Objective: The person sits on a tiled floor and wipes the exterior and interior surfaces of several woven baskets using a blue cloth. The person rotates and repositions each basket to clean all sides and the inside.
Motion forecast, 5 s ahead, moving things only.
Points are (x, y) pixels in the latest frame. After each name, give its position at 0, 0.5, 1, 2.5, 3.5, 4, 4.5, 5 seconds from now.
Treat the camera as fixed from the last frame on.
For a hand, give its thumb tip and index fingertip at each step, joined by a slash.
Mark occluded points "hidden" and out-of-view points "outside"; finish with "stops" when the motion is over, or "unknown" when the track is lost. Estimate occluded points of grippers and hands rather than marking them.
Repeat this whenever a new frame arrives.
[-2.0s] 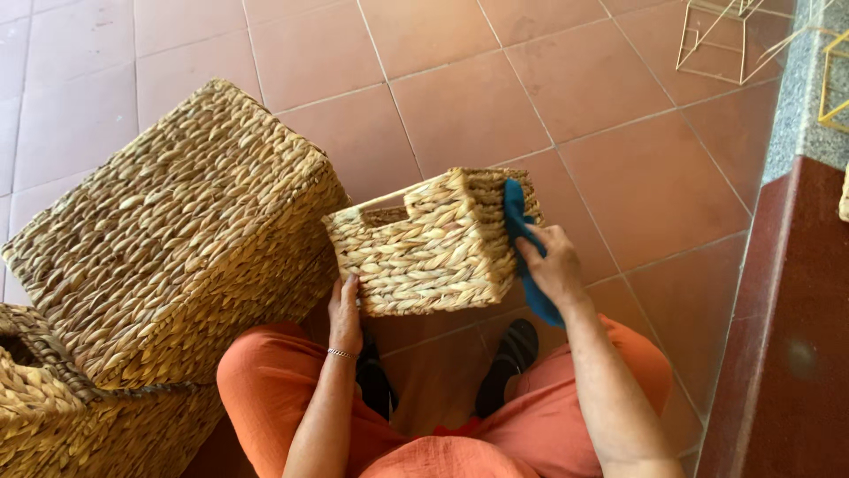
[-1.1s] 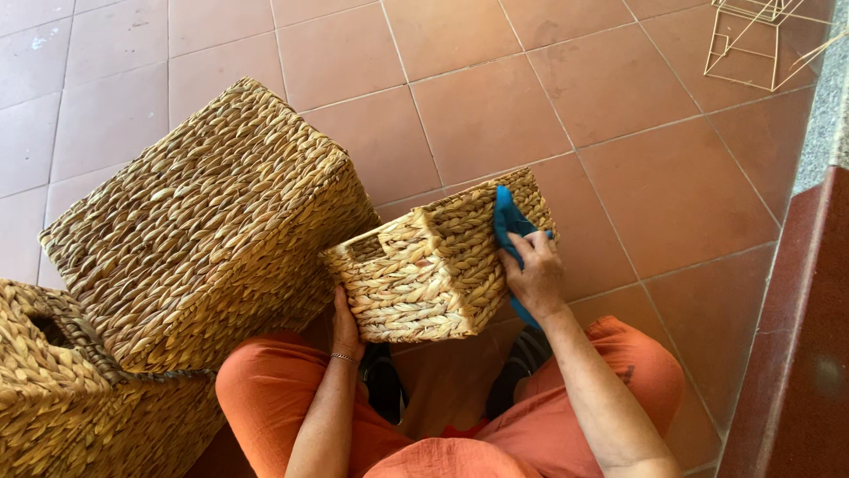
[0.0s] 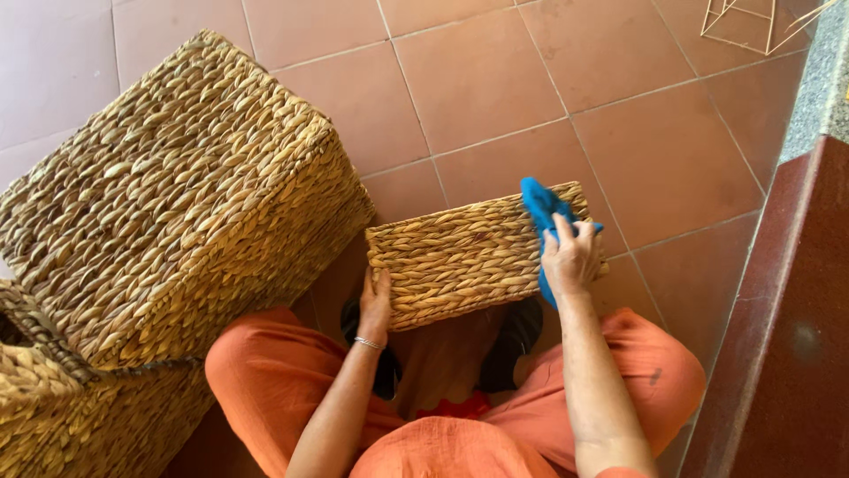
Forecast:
small woven basket: (480, 255) (502, 256) (501, 262) (492, 253) (500, 250) (498, 248) (504, 240) (499, 250)
blue cloth: (547, 219) (430, 252) (526, 205) (605, 220) (488, 269) (574, 237) (433, 290) (597, 218)
left hand: (384, 270)/(376, 261) (402, 281)/(386, 266) (406, 288)/(390, 272) (404, 273)/(396, 265) (399, 270)/(391, 265) (401, 269)/(394, 262) (405, 272)/(398, 255) (390, 274)/(399, 265)
right hand: (547, 234)/(556, 217) (443, 268)/(440, 261) (507, 216)/(510, 214) (588, 248)/(599, 230) (487, 298)/(483, 279) (569, 265)/(569, 247) (441, 320)/(430, 297) (580, 233)/(590, 224)

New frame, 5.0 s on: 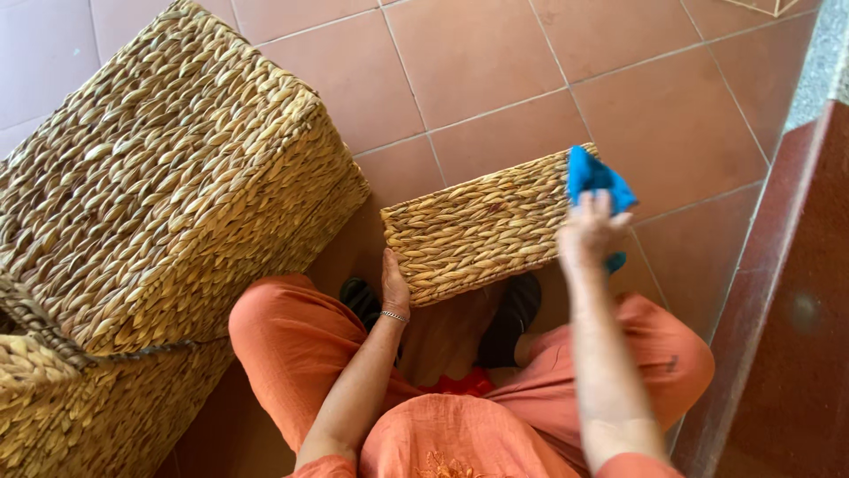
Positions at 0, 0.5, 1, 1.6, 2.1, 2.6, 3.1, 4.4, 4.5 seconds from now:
small woven basket: (496, 223) (502, 228) (498, 227) (488, 237) (493, 239) (507, 245) (489, 255) (493, 256) (489, 250)
blue cloth: (597, 186) (417, 254) (623, 214) (569, 173) (546, 173) (468, 193) (576, 164) (610, 227) (610, 224)
left hand: (385, 250)/(394, 241) (381, 257)/(393, 247) (402, 256)/(390, 247) (395, 263)/(386, 254) (398, 271)/(391, 258) (412, 287)/(399, 269) (412, 295)/(396, 275) (403, 293)/(391, 278) (389, 286)/(388, 272)
right hand: (579, 202)/(589, 193) (436, 277)/(419, 260) (630, 195)/(633, 196) (549, 195)/(550, 192) (553, 193)/(544, 182) (467, 207)/(464, 206) (581, 184)/(572, 173) (613, 191)/(613, 194) (609, 194)/(608, 197)

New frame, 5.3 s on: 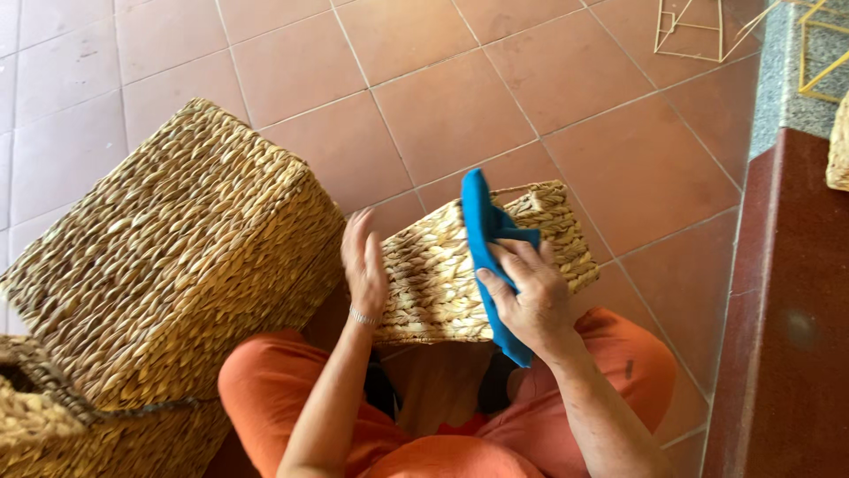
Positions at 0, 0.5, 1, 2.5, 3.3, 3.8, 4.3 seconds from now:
small woven basket: (471, 266) (437, 273) (455, 254) (468, 237) (484, 227) (469, 243) (477, 228)
blue cloth: (491, 252) (518, 229) (551, 217) (541, 199) (414, 272) (533, 177) (434, 229)
left hand: (372, 240)/(368, 216) (407, 216)/(407, 226) (384, 232)/(394, 249) (434, 228)/(437, 215) (387, 203)/(401, 234) (406, 216)/(417, 233) (381, 210)/(396, 245)
right hand: (481, 268)/(485, 247) (510, 232)/(521, 222) (553, 208)/(561, 196) (526, 220)/(537, 200) (418, 312)/(410, 283) (528, 164)/(535, 151) (454, 257)/(444, 235)

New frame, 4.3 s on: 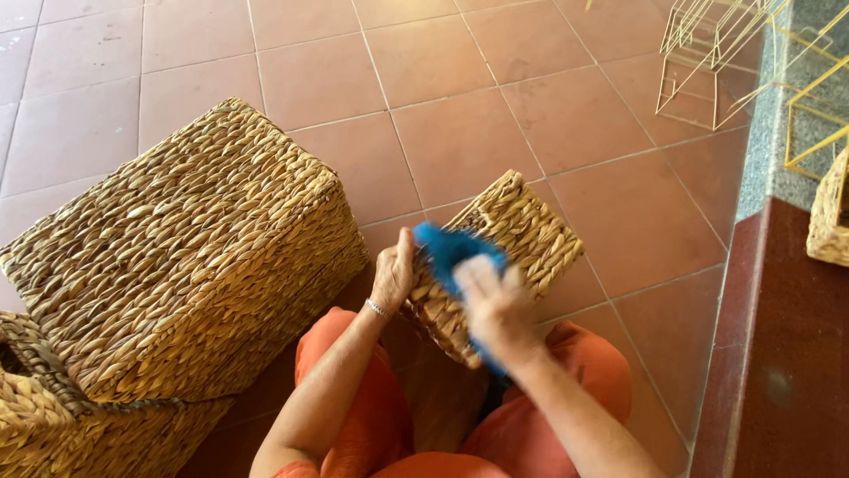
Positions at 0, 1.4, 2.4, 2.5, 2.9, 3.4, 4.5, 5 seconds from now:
small woven basket: (494, 263) (491, 310) (507, 274) (492, 278) (484, 274) (482, 277) (493, 261) (497, 256)
blue cloth: (459, 259) (577, 264) (466, 274) (488, 244) (498, 222) (547, 195) (431, 299) (411, 277)
left hand: (403, 232)/(411, 267) (518, 237)/(531, 216) (434, 250)/(440, 266) (432, 251)/(440, 263) (412, 233)/(422, 264) (434, 245)/(440, 261) (523, 209)/(514, 201) (546, 203)/(545, 205)
right hand: (474, 289)/(468, 266) (566, 274)/(581, 258) (455, 326)/(462, 293) (484, 273)/(487, 251) (489, 247)/(494, 227) (538, 212)/(551, 189) (411, 336)/(415, 299) (423, 341)/(425, 312)

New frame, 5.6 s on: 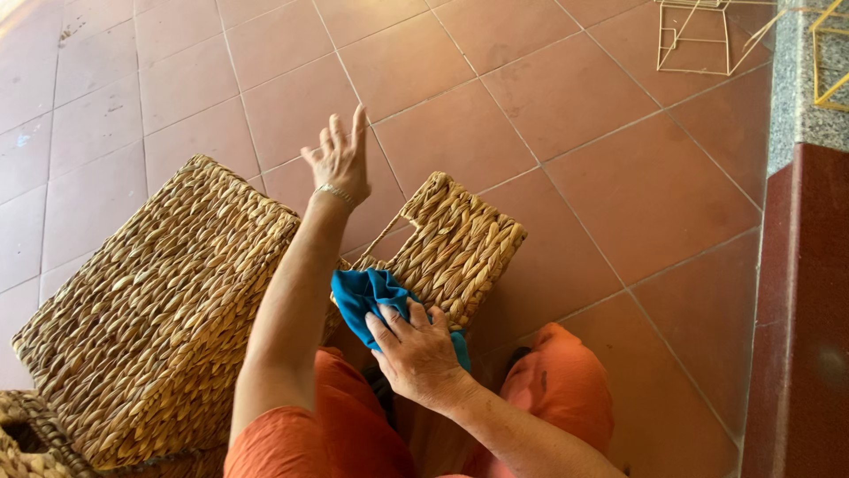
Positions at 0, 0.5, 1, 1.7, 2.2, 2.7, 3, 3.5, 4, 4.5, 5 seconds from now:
small woven basket: (442, 255) (429, 246) (420, 261) (428, 261) (435, 261) (444, 248) (441, 263) (440, 245) (428, 261) (438, 258) (436, 247)
blue cloth: (373, 300) (371, 281) (455, 187) (462, 186) (416, 224) (372, 282) (422, 211) (373, 294) (468, 187) (412, 264) (371, 282)
left hand: (363, 166)/(359, 105) (328, 244)/(364, 260) (365, 253)/(377, 258) (368, 255)/(385, 265) (369, 255)/(389, 266) (344, 250)/(390, 260) (361, 256)/(395, 261) (347, 249)/(374, 268) (369, 251)/(388, 262) (373, 256)/(388, 262) (334, 248)/(384, 251)
right hand: (376, 353)/(370, 314) (388, 314)/(379, 286) (435, 200)/(442, 160) (454, 190)/(451, 172) (438, 242)/(412, 220) (390, 321)/(361, 304) (439, 220)/(411, 204) (394, 330)/(361, 312) (466, 183)/(461, 156) (444, 286)/(416, 266) (400, 316)/(365, 303)

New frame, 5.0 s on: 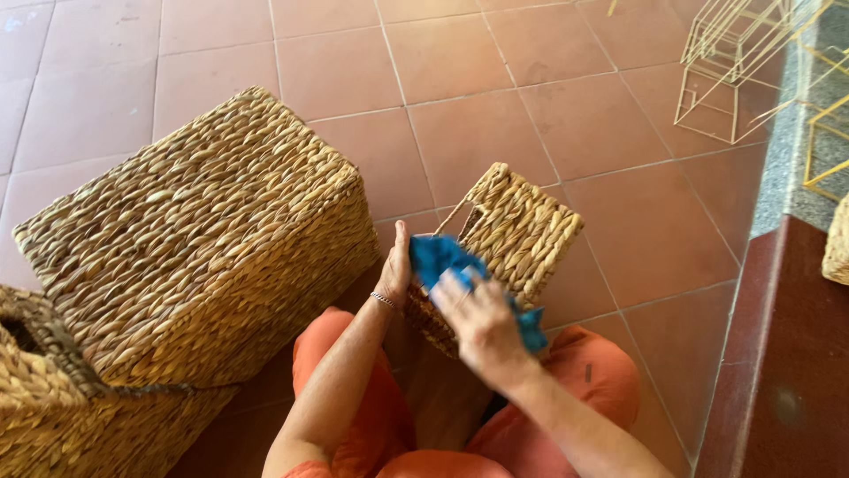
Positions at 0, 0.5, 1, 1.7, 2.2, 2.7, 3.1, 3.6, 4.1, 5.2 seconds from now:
small woven basket: (494, 250) (486, 263) (491, 256) (488, 255) (477, 263) (488, 252) (474, 262) (476, 263) (493, 253) (473, 265)
blue cloth: (448, 267) (496, 195) (453, 280) (455, 284) (547, 212) (463, 282) (537, 204) (534, 220) (436, 284) (535, 212)
left hand: (398, 224)/(435, 240) (409, 226)/(441, 238) (424, 243)/(434, 245) (422, 245)/(426, 248) (426, 246)/(432, 251) (423, 245)/(430, 247) (423, 244)/(429, 246) (422, 248)/(429, 250) (409, 235)/(423, 263) (425, 250)/(435, 259)
right hand: (468, 306)/(439, 285) (501, 206)/(487, 192) (461, 328)/(439, 305) (468, 327)/(447, 303) (539, 217)/(539, 191) (485, 312)/(463, 294) (530, 230)/(523, 207) (536, 228)/(531, 210) (437, 331)/(415, 309) (533, 218)/(531, 195)

